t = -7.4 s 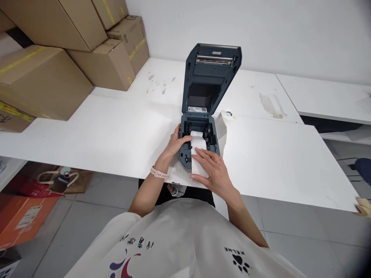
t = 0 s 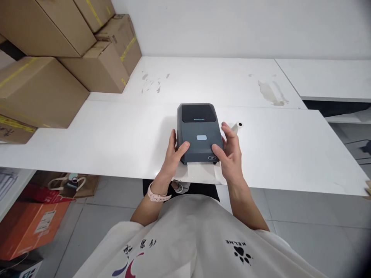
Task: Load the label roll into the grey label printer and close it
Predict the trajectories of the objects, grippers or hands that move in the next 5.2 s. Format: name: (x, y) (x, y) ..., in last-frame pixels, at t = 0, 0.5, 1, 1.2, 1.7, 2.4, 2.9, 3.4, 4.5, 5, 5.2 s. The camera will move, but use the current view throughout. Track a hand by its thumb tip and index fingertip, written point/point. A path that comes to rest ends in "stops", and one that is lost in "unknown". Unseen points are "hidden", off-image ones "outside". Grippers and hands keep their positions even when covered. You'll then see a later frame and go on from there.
grey label printer with hinged lid: (199, 133) (198, 135) (197, 135) (198, 135) (198, 135) (196, 107) stops
small narrow white label roll: (238, 126) (238, 126) (238, 126) (238, 126) (238, 126) (238, 126) (238, 126) hidden (192, 131) (193, 134) (194, 134)
large wide white label roll: hidden hidden hidden hidden hidden (195, 129) (193, 128) (233, 103) (223, 110) stops
left hand: (183, 139)/(174, 127) (190, 146)/(183, 134) (201, 175)/(195, 185) (187, 170)/(188, 184) (174, 153)/(175, 139) (183, 135)/(177, 118) (181, 137)/(184, 122) (182, 136)/(181, 119) (182, 136)/(180, 119) (189, 132)/(179, 117) (190, 132)/(178, 118)
right hand: (214, 146)/(219, 127) (210, 148)/(212, 131) (209, 147)/(218, 130) (203, 141)/(218, 119) (222, 146)/(220, 129) (210, 79)/(226, 50) (191, 137)/(184, 123) (228, 109)/(229, 89) (195, 130)/(187, 124) (200, 151)/(192, 147) (201, 152)/(193, 150)

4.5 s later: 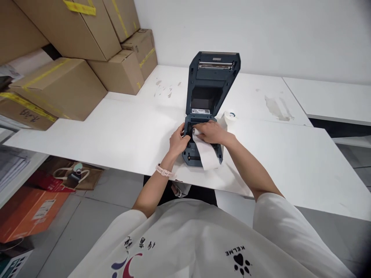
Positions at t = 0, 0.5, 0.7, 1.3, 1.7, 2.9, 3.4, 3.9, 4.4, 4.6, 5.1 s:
left hand: (188, 138)/(187, 122) (195, 135)/(187, 121) (195, 135)/(186, 121) (200, 154)/(185, 132) (195, 137)/(182, 122) (200, 142)/(209, 147) (198, 142)/(207, 150) (201, 150)/(209, 150) (208, 174)/(208, 159) (203, 172)/(208, 161) (177, 154)/(180, 146)
right hand: (200, 134)/(193, 127) (203, 153)/(196, 148) (204, 154)/(197, 151) (238, 72)/(249, 50) (209, 127)/(210, 120) (209, 132)/(207, 124) (209, 132)/(207, 124) (209, 133)/(207, 124) (209, 132)/(207, 124) (207, 133)/(207, 126) (264, 32)/(226, 55)

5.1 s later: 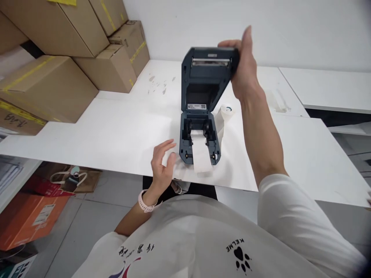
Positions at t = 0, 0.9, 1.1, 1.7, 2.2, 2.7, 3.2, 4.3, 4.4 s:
grey label printer with hinged lid: (200, 110) (199, 135) (201, 133) (202, 133) (199, 109) stops
small narrow white label roll: (197, 135) (197, 135) (197, 135) (197, 135) (197, 135) (196, 133) (237, 132) (233, 135) (233, 135)
left hand: (174, 153)/(177, 145) (187, 160)/(182, 158) (200, 167)/(198, 179) (166, 150)/(175, 161) (190, 133)/(183, 120) (185, 135)/(181, 115) stops
right hand: (260, 16)/(220, 45) (210, 147)/(207, 135) (212, 147)/(206, 139) (217, 156)/(220, 129) (236, 20)/(233, 16) (199, 127)/(195, 129) (237, 137)/(226, 127) unknown

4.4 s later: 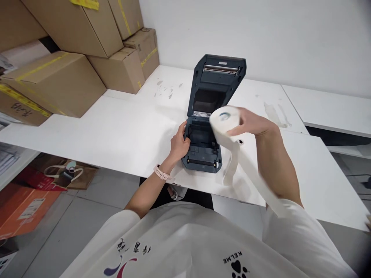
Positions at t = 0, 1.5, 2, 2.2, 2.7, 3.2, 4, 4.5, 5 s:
grey label printer with hinged lid: (205, 116) (205, 115) (205, 115) (205, 115) (205, 116) (207, 136) (205, 142) stops
left hand: (187, 140)/(187, 121) (187, 139)/(190, 124) (187, 139)/(189, 124) (187, 138)/(189, 124) (194, 159)/(184, 143) (175, 149)/(168, 137) (195, 152)/(189, 140) (189, 165)/(180, 155) (196, 171)/(189, 183)

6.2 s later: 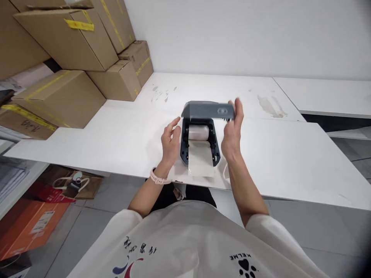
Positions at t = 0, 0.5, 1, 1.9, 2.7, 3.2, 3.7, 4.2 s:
grey label printer with hinged lid: (201, 125) (200, 115) stops
small narrow white label roll: (234, 138) (234, 138) (234, 138) (234, 138) (195, 138) stops
large wide white label roll: (198, 134) (198, 134) (197, 134) (224, 119) stops
left hand: (179, 130)/(180, 120) (186, 138)/(183, 128) (185, 139)/(184, 129) (186, 138)/(184, 128) (186, 138)/(184, 128) (190, 136)/(184, 126) (194, 139)/(183, 127) (196, 156)/(181, 140)
right hand: (229, 121)/(235, 99) (215, 81)/(227, 56) (195, 141)/(189, 129) (235, 127)/(236, 116) (194, 137)/(187, 124) (194, 160)/(189, 150) (194, 163)/(189, 154) (245, 54)/(234, 52)

